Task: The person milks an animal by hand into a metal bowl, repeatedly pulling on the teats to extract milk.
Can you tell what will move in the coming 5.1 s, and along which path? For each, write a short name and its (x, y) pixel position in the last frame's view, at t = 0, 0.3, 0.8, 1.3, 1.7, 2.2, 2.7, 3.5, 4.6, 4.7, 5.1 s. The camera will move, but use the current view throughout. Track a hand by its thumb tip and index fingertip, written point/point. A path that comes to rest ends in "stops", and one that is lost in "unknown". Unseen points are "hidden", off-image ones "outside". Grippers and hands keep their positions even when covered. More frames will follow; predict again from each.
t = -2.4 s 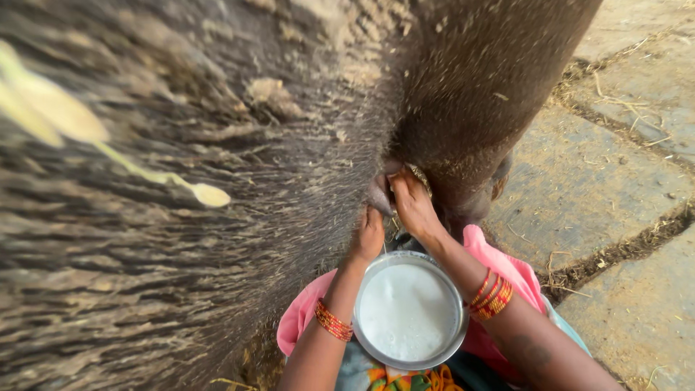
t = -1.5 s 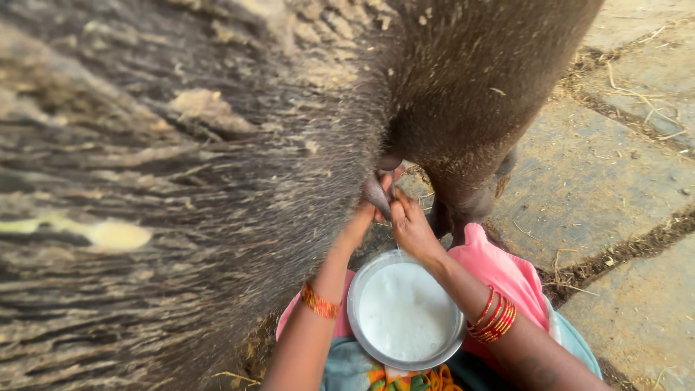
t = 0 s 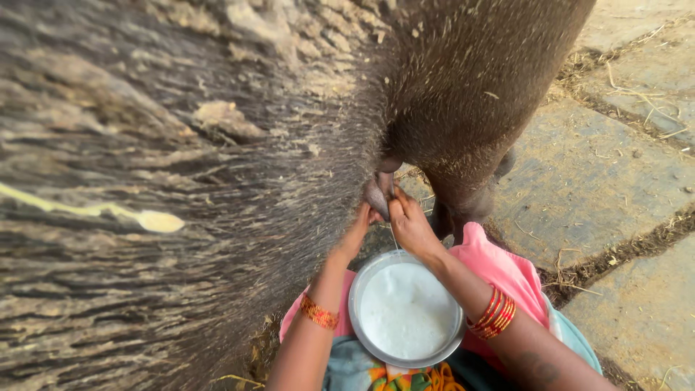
buffalo teat: (388, 187) (390, 205) (398, 188) (389, 185) (396, 209) (401, 186) (398, 191) (409, 214) (394, 205) (393, 205) (391, 197)
left hand: (366, 200)/(381, 208) (381, 179)/(392, 188) (376, 205)/(387, 207) (380, 244)/(378, 240) (374, 259)/(377, 254) (397, 255)/(401, 250) (343, 268)/(352, 261) (376, 205)/(393, 200) (361, 238)/(373, 233) (359, 238)/(371, 233) (355, 233)/(368, 232)
right hand: (394, 200)/(382, 196) (394, 210)/(381, 219) (400, 181)/(396, 181) (394, 188)/(386, 198) (401, 221)/(384, 217) (393, 176)/(391, 180) (402, 195)/(385, 201) (417, 215)/(402, 222) (401, 220)/(392, 218) (403, 220)/(395, 210) (400, 218)/(385, 217)

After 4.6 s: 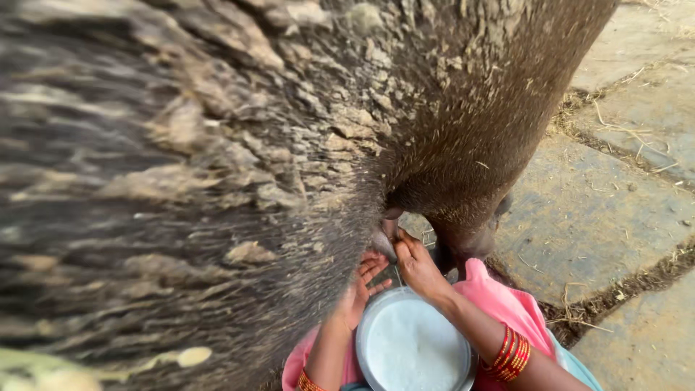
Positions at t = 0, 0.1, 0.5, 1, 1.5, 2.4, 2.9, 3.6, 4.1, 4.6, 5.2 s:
buffalo teat: (391, 230) (390, 231) (387, 223) (397, 216) (394, 226) (395, 222) (387, 229) hidden hidden hidden hidden
buffalo teat: (381, 244) (381, 244) (381, 244) (381, 244) (382, 243) (379, 233) (372, 240) (367, 238) (362, 240) (362, 253) (363, 243)
left hand: (359, 264)/(372, 258) (357, 264)/(370, 258) (353, 258)/(366, 257) (357, 264)/(369, 258) (375, 238)/(385, 245) (376, 242)/(386, 242) (359, 256)/(372, 255) (352, 235)/(363, 241) (357, 246)/(370, 245) (358, 273)/(371, 267) (357, 226)/(371, 240)
right hand: (398, 245)/(390, 243) (399, 245)/(392, 235) (397, 244)/(383, 242) (394, 204)/(390, 207) (399, 241)/(386, 241) (398, 217)/(391, 224) (394, 234)/(384, 229) (406, 242)/(393, 241) (373, 243)/(368, 230) (369, 250)/(359, 245) (374, 251)/(367, 264)

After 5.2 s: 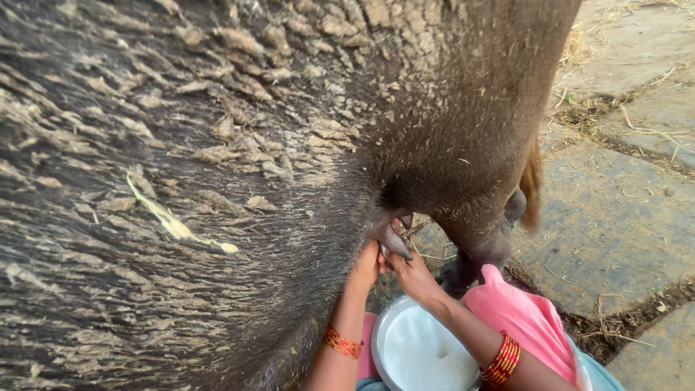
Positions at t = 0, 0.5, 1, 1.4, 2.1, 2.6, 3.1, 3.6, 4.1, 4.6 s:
buffalo teat: hidden hidden (409, 229) (404, 227) (395, 221) (397, 219) (404, 217) (402, 223) (400, 229) hidden
buffalo teat: (382, 248) (383, 241) (386, 231) (387, 223) (374, 228) (374, 228) (374, 228) (379, 236) (385, 244) (391, 253)
left hand: (377, 232)/(391, 246) (379, 247)/(395, 250) (378, 243)/(396, 241) (396, 213)/(404, 226) (397, 233)/(408, 234) (399, 244)/(408, 242) (365, 252)/(387, 251) (369, 261)/(388, 260) (369, 259)/(389, 258) (384, 233)/(403, 236)
right hand: (392, 254)/(386, 266) (400, 203)/(406, 209) (414, 226)/(402, 233) (410, 240)/(399, 246) (413, 223)/(405, 217) (403, 211)/(392, 222) (413, 230)/(401, 234) (377, 223)/(388, 220) (407, 253)/(398, 251) (412, 271)/(403, 269)

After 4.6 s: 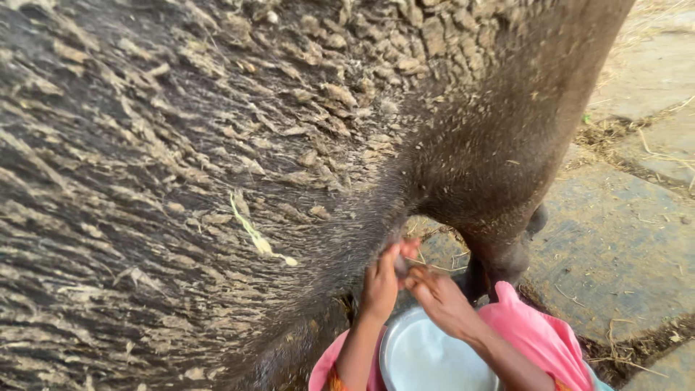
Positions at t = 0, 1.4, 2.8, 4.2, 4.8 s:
buffalo teat: (399, 264) (385, 247) (391, 256) hidden hidden
left hand: (393, 244)/(411, 248) (376, 226)/(399, 227) (384, 237)/(407, 239) (369, 278)/(391, 282) (372, 276)/(390, 279)
right hand: (418, 284)/(408, 281) (404, 267)/(390, 266) (401, 277)/(392, 278) (435, 220)/(424, 231) (438, 225)/(430, 228)

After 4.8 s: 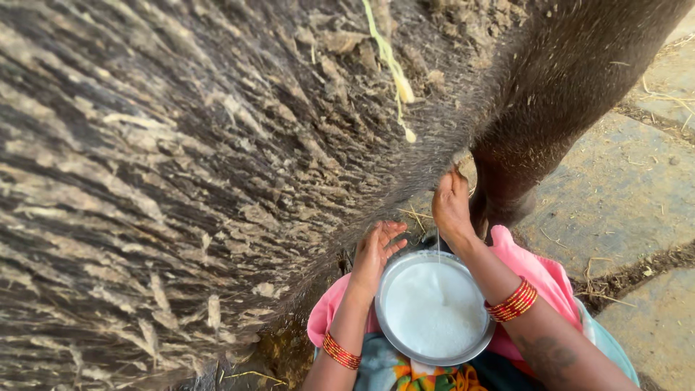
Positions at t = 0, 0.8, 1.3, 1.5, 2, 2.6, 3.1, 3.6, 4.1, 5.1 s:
buffalo teat: (456, 174) (441, 164) (432, 157) (437, 163) (432, 158) (430, 159) (434, 153) (438, 148) (439, 157) (448, 156)
left hand: (377, 224)/(394, 227) (381, 220)/(395, 222) (377, 219)/(394, 222) (376, 219)/(393, 222) (373, 214)/(390, 218) (374, 211)/(391, 216) (372, 216)/(382, 212) (377, 207)/(389, 208) (372, 211)/(388, 212) (374, 217)/(390, 218)
right hand: (445, 173)/(436, 177) (441, 126)/(437, 135) (438, 139)/(423, 148) (442, 149)/(425, 159) (437, 159)/(420, 164) (435, 174)/(418, 180) (451, 130)/(441, 133) (440, 143)/(429, 145) (442, 165)/(426, 169) (455, 143)/(434, 146)

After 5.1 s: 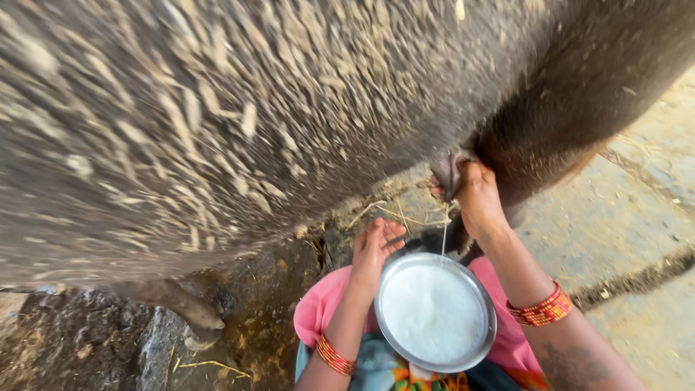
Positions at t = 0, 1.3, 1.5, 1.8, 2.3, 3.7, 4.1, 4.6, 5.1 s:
buffalo teat: (458, 174) (456, 184) (455, 185) (460, 184) (452, 183) (454, 179) (450, 176) (444, 187) (444, 196)
right hand: (467, 163)/(446, 162) (446, 165)/(443, 165) (459, 173)/(445, 174) (463, 184)/(445, 176) (450, 199)/(433, 199) (454, 197)/(436, 196) (444, 195)/(430, 195) (440, 157)/(430, 156) (425, 200)/(422, 192)

